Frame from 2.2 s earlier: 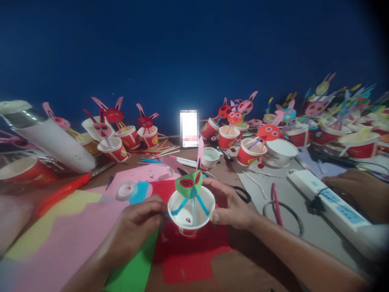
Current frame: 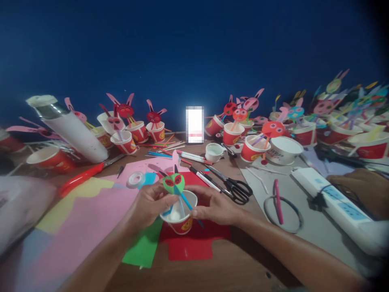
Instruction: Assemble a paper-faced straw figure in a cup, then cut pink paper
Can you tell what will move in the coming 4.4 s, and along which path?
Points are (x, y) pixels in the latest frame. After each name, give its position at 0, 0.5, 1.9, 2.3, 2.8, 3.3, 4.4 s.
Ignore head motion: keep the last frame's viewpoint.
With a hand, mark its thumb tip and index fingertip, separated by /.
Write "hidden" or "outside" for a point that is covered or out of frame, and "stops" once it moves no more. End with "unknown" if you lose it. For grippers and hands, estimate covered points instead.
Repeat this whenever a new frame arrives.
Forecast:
red paper cup with green-faced straw rabbit figure: (179, 209) (178, 210) (174, 219) (174, 221) stops
left hand: (179, 197)/(181, 192) (179, 195)/(183, 192) (173, 183)/(172, 183) (174, 185)/(173, 187) (176, 185)/(173, 183) (178, 188)/(174, 189) (175, 188)/(175, 191)
right hand: (191, 216)/(179, 192) (185, 225)/(178, 191) (186, 223)/(175, 201) (185, 226)/(173, 203) (188, 228)/(173, 205) (188, 228)/(173, 205) (187, 224)/(173, 203)

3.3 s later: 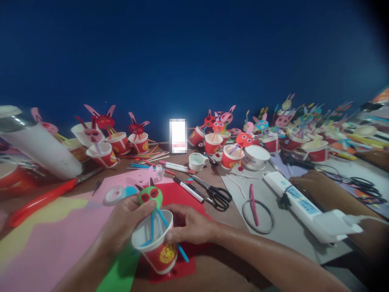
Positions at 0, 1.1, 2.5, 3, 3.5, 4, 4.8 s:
red paper cup with green-faced straw rabbit figure: (155, 237) (155, 240) (157, 230) (160, 220) (161, 212) (150, 198) (161, 202)
left hand: (159, 202)/(156, 203) (156, 203)/(157, 205) (140, 192)/(149, 193) (146, 204)/(157, 195) (156, 213)/(156, 191) (143, 202)/(143, 182) (158, 215)/(150, 188)
right hand: (168, 244)/(154, 221) (168, 240)/(155, 218) (172, 225)/(158, 211) (174, 218)/(161, 201) (174, 212)/(163, 192) (176, 202)/(171, 195) (168, 225)/(170, 187)

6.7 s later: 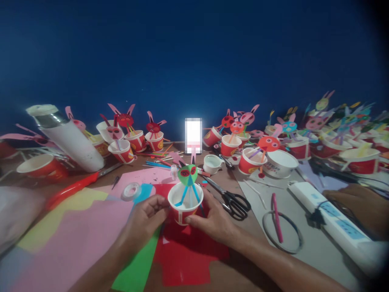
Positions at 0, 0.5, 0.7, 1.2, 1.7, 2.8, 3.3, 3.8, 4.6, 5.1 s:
red paper cup with green-faced straw rabbit figure: (185, 200) (187, 198) (187, 198) (187, 197) (187, 197) (186, 196) hidden hidden (160, 186) (164, 189)
left hand: (171, 208)/(169, 212) (169, 209)/(169, 205) (169, 207)/(170, 203) (168, 207)/(169, 202) (169, 207)/(169, 203) (181, 218)/(168, 182) unknown
right hand: (187, 220)/(187, 192) (187, 217)/(189, 188) (187, 216)/(189, 187) (187, 215)/(189, 187) (187, 215)/(188, 187) (186, 213)/(186, 187) (202, 193)/(196, 182) (194, 200)/(191, 194) (183, 187)/(184, 195) (181, 192)/(184, 199)

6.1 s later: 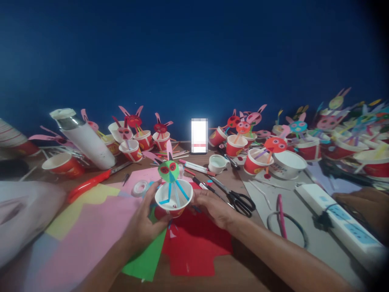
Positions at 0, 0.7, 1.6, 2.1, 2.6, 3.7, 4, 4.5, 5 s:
red paper cup with green-faced straw rabbit figure: (174, 195) (172, 190) (175, 195) (177, 194) (178, 194) (176, 197) (177, 200) (175, 203) (173, 211)
left hand: (168, 212)/(158, 182) (169, 208)/(158, 180) (167, 211)/(157, 183) (164, 212)/(163, 185) (156, 202)/(162, 196) (157, 199)/(159, 191) (158, 197)/(165, 196) (161, 218)/(175, 209) (160, 229)/(171, 219)
right hand: (192, 203)/(193, 208) (191, 200)/(192, 198) (195, 199)/(188, 198) (196, 200)/(190, 201) (196, 201)/(190, 203) (196, 203)/(189, 204) (195, 205)/(189, 206) (193, 207)/(188, 210) (194, 212)/(189, 217)

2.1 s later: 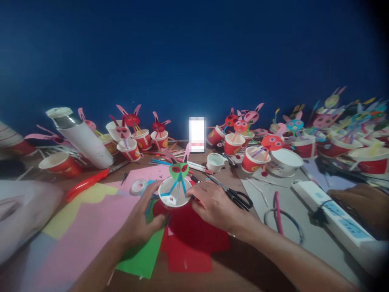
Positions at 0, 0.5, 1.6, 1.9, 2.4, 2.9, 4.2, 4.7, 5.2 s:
red paper cup with green-faced straw rabbit figure: (175, 192) (176, 192) (174, 195) (175, 197) (173, 201) (170, 208) (168, 214) (170, 214) (173, 211)
left hand: (161, 210)/(161, 183) (154, 201)/(159, 195) (154, 197)/(157, 190) (156, 195)/(163, 195) (159, 215)/(173, 206) (157, 226)/(168, 217) unknown
right hand: (193, 198)/(188, 199) (194, 198)/(187, 200) (193, 201)/(186, 202) (193, 202)/(187, 204) (191, 204)/(185, 208) (191, 209)/(187, 215) (190, 214)/(186, 219) (190, 215)/(185, 219) (189, 213)/(186, 216)

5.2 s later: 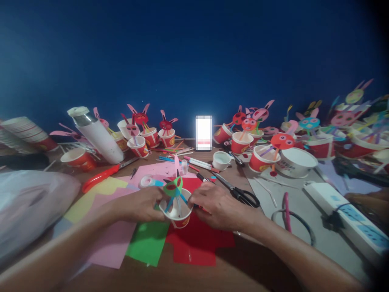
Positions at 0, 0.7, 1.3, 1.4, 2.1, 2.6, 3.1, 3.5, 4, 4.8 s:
red paper cup with green-faced straw rabbit figure: (178, 204) (183, 190) (182, 193) (182, 195) (182, 197) (182, 200) (180, 199) (180, 200) (181, 199) (182, 194)
left hand: (172, 217)/(170, 217) (170, 192)/(171, 193) (171, 195)/(170, 200) (171, 196)/(171, 202) (170, 203)/(170, 207) (171, 210)/(169, 212) (171, 206)/(172, 200) (169, 205)/(168, 203) (169, 204)/(170, 203) (165, 198)/(172, 183)
right hand: (194, 207)/(191, 210) (202, 195)/(194, 193) (201, 195)/(192, 192) (201, 196)/(193, 193) (201, 199)/(193, 198) (200, 201)/(192, 199) (199, 203)/(191, 202) (198, 204)/(191, 203) (199, 203)/(192, 202) (200, 199)/(192, 197)

